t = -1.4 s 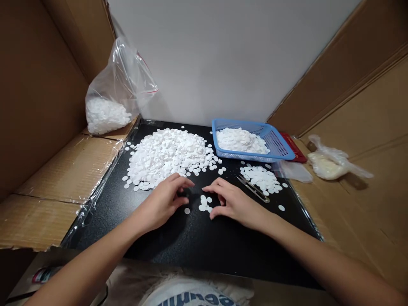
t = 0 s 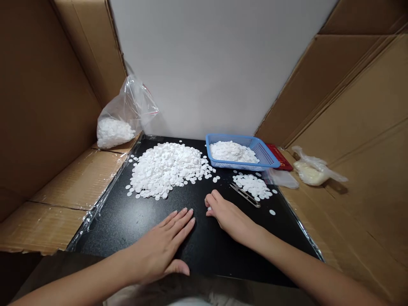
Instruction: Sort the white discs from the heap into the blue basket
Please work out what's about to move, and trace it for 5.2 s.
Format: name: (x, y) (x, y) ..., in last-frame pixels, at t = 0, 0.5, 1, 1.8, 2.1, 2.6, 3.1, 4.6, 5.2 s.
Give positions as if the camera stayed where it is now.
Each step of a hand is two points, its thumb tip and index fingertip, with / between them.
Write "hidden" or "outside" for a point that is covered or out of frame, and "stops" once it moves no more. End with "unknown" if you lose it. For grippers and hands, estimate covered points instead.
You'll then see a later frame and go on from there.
small bunch of white discs: (209, 208) (215, 183) (237, 144) hidden hidden hidden hidden hidden hidden
batch of white discs: hidden hidden hidden (180, 182) (189, 201) (187, 202) (195, 202) (205, 213) (207, 214)
left hand: (194, 291)/(206, 230) (183, 247)/(193, 215) (207, 292)/(234, 259) (186, 213)/(184, 185) (187, 232)/(196, 206) (181, 213)/(183, 187) (194, 231)/(199, 208) (198, 218)/(199, 221) (186, 211)/(192, 211)
right hand: (215, 210)/(208, 212) (225, 193)/(218, 193) (233, 141)/(230, 144) (184, 199)/(175, 190) (201, 212)/(189, 210) (201, 206)/(194, 199) (207, 209)/(201, 206) (219, 212)/(221, 218) (220, 201)/(217, 203)

